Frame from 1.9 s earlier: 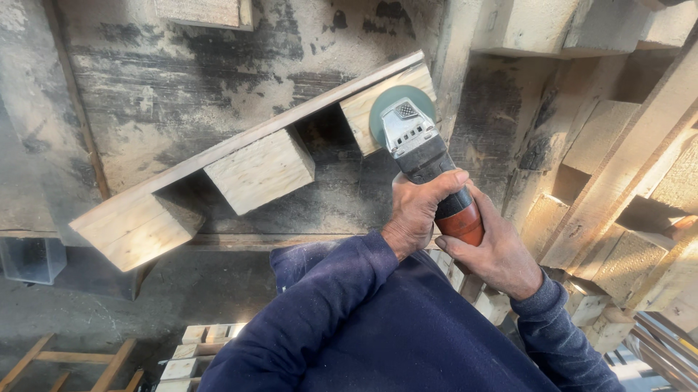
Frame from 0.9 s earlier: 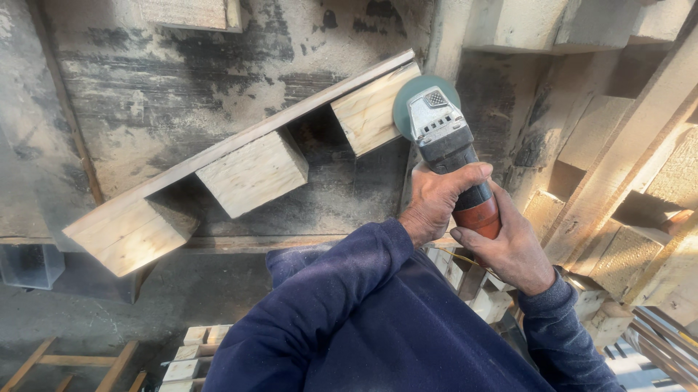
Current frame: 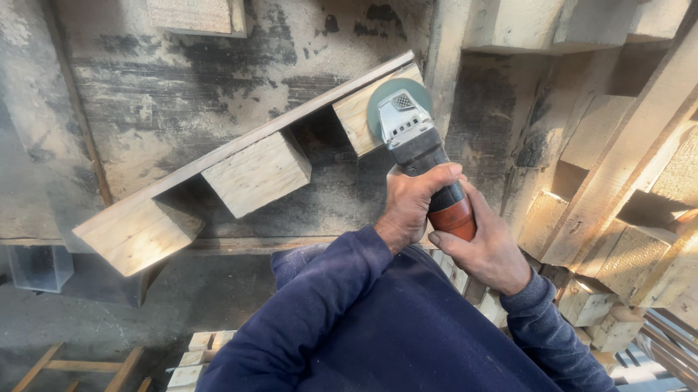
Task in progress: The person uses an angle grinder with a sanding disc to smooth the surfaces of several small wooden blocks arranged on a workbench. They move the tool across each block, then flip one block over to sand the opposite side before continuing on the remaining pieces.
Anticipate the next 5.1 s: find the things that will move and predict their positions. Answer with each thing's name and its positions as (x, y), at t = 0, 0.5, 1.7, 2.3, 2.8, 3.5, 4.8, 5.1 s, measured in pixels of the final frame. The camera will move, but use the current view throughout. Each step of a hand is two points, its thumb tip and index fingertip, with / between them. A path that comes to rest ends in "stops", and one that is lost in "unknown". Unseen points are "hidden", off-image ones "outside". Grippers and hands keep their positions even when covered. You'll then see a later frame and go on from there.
orange and black angle grinder: (424, 161) (446, 161) (457, 158) (463, 177) (442, 195) (454, 192) (459, 179) (461, 167)
left hand: (456, 171)/(451, 169) (473, 170)/(464, 159) (487, 171)/(478, 162) (497, 191)/(486, 181) (477, 196)/(464, 189) (489, 193)/(476, 184) (497, 187)/(485, 182) (497, 183)/(486, 180)
right hand: (437, 237)/(454, 183) (450, 233)/(466, 185) (459, 230)/(477, 187) (460, 249)/(482, 208) (446, 264)/(465, 218) (454, 255)/(467, 217) (461, 250)/(478, 219) (467, 244)/(477, 207)

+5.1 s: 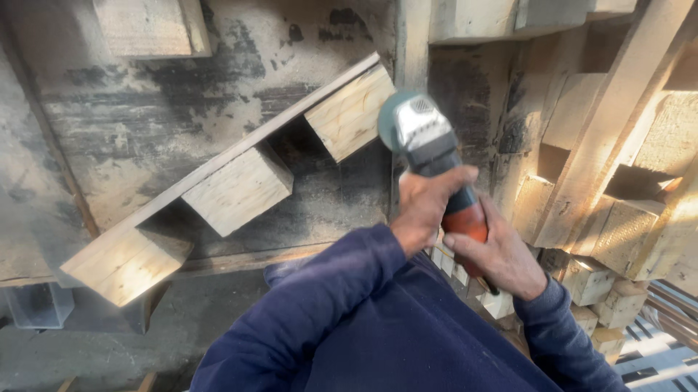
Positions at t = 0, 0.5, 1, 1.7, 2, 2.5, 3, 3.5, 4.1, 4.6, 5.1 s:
orange and black angle grinder: (440, 169) (431, 194) (436, 174) (420, 185) (410, 187) (397, 185) (372, 167) (371, 165) (425, 164) (402, 197) (431, 176)
left hand: (473, 181)/(464, 179) (459, 187)/(446, 180) (469, 189)/(459, 183) (446, 179)/(441, 178) (436, 184)/(429, 182) (422, 182)/(421, 183) (400, 176)/(399, 179) (395, 162)/(388, 165) (454, 178)/(447, 173) (432, 206)/(421, 200) (462, 194)/(449, 183)
right hand: (452, 244)/(462, 206) (438, 254)/(454, 212) (444, 247)/(459, 214) (433, 250)/(450, 198) (426, 254)/(443, 202) (412, 251)/(431, 197) (400, 243)/(404, 185) (404, 237)/(405, 181) (436, 241)/(452, 196) (410, 263)/(429, 208) (432, 245)/(450, 204)

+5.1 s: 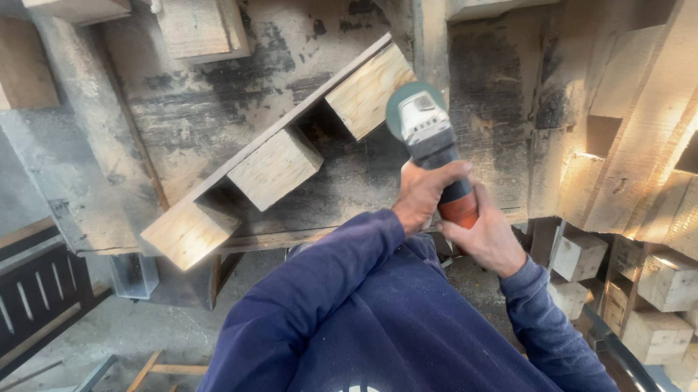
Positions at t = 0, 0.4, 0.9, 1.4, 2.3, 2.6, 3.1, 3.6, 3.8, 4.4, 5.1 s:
orange and black angle grinder: (437, 155) (444, 160) (446, 199) (328, 227) (371, 233) (481, 217) (544, 231) (510, 190) (485, 203) (366, 239) (316, 273)
wooden plank with three attached blocks: (272, 162) (272, 162) (272, 162) (272, 162) (272, 162) (272, 162) (269, 159) (141, 109) (224, 87) (206, 179) (222, 189)
left hand: (466, 169)/(456, 161) (474, 171)/(466, 163) (461, 226)/(461, 203) (306, 303)/(336, 244) (322, 324)/(320, 283) (373, 261)/(366, 187) (383, 135)/(347, 25) outside (119, 234)/(94, 240) (152, 287)/(144, 280) (205, 258)/(141, 218)
right hand: (440, 226)/(462, 185) (445, 227)/(465, 194) (413, 241)/(439, 214) (315, 247)/(330, 225) (381, 239)/(379, 208) (476, 231)/(465, 204) (539, 243)/(528, 208) (502, 208)/(496, 172) (478, 221)/(468, 189) (361, 256)/(352, 232) (303, 289)/(311, 253)

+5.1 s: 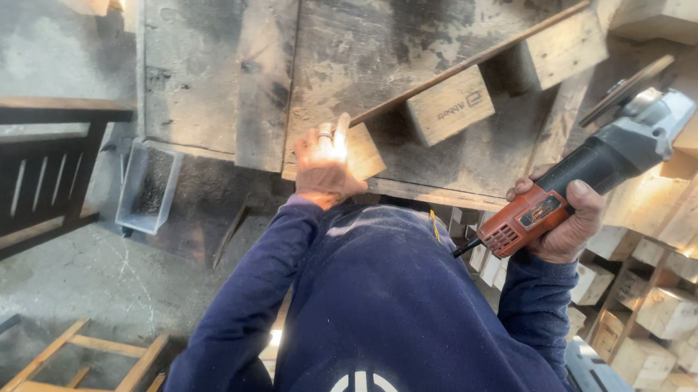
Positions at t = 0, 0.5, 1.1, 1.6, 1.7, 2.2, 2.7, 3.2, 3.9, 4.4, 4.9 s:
orange and black angle grinder: (586, 174) (679, 198) outside outside outside (612, 144) (556, 143) (518, 134) (612, 150) (640, 182) (624, 159)
wooden plank with three attached blocks: (448, 100) (454, 99) (443, 100) (426, 127) (427, 131) (420, 140) (431, 142) (430, 132) (443, 116) (419, 107) (458, 101)
left hand: (357, 175)/(337, 107) (364, 183)/(346, 114) (570, 95)/(564, 7) (537, 139)/(545, 56) (540, 139)/(543, 53) (363, 188)/(353, 130) (373, 137)/(367, 132) (379, 121)/(378, 121) (380, 94)/(380, 100) (352, 102)/(347, 103) (389, 101)/(392, 98)
right hand: (579, 182)/(555, 166) (669, 209)/(634, 193) outside outside/(673, 186) (693, 184)/(653, 185) (624, 148)/(591, 151) (569, 143)/(542, 148) (525, 138)/(501, 138) (603, 184)/(586, 155) (634, 201)/(618, 184) (633, 145)/(591, 157)

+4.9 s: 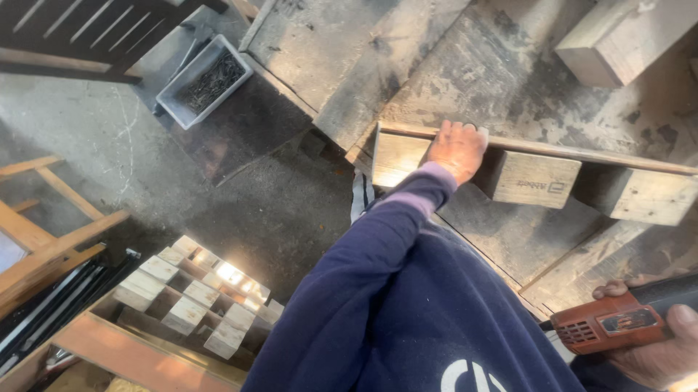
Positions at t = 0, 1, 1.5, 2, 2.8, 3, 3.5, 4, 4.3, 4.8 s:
orange and black angle grinder: (654, 308) outside outside (630, 272) (451, 201) (443, 185) (462, 201) (395, 217) (376, 214) (364, 196)
wooden plank with three attached blocks: (536, 174) (530, 173) (528, 169) (520, 165) stops
left hand: (477, 139)/(479, 138) (571, 228)/(599, 142) (564, 223)/(598, 147) (600, 264)/(577, 253) (414, 301)/(424, 211) (398, 276)/(413, 219) (415, 298)/(410, 216) (412, 224)/(417, 211) (390, 222)/(396, 217) (375, 199)/(385, 196)
right hand: (673, 302)/(621, 289) outside/(697, 347) outside (612, 285)/(616, 256) (423, 231)/(445, 196) (416, 213)/(439, 189) (423, 233)/(463, 201) (371, 268)/(402, 220) (352, 273)/(396, 220) (339, 253)/(391, 197)

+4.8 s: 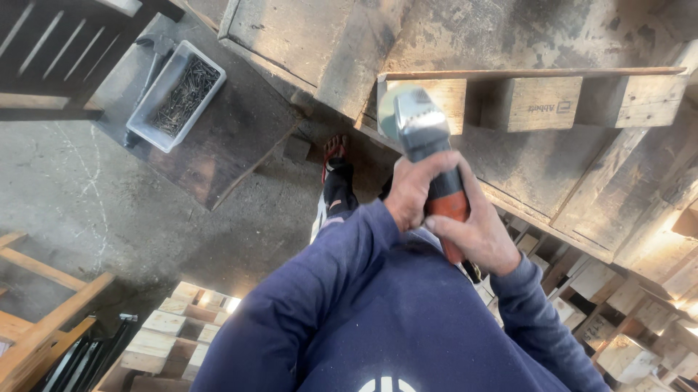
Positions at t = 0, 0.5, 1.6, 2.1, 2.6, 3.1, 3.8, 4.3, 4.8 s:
orange and black angle grinder: (432, 163) (425, 183) (431, 178) (443, 156) (478, 159) (496, 161) (481, 177) (511, 172) (473, 172)
left hand: (451, 162)/(450, 159) (445, 177)/(446, 172) (451, 167)/(451, 164) (460, 150)/(459, 150) (497, 158)/(493, 158) (513, 164)/(511, 167) (497, 173)/(494, 168) (530, 172)/(524, 170) (488, 165)/(487, 162)
right hand: (427, 225)/(454, 158) (423, 242)/(446, 171) (423, 231)/(453, 164) (437, 215)/(472, 149) (467, 214)/(502, 155) (473, 212)/(516, 161) (476, 231)/(508, 165) (502, 228)/(533, 165) (473, 227)/(499, 156)

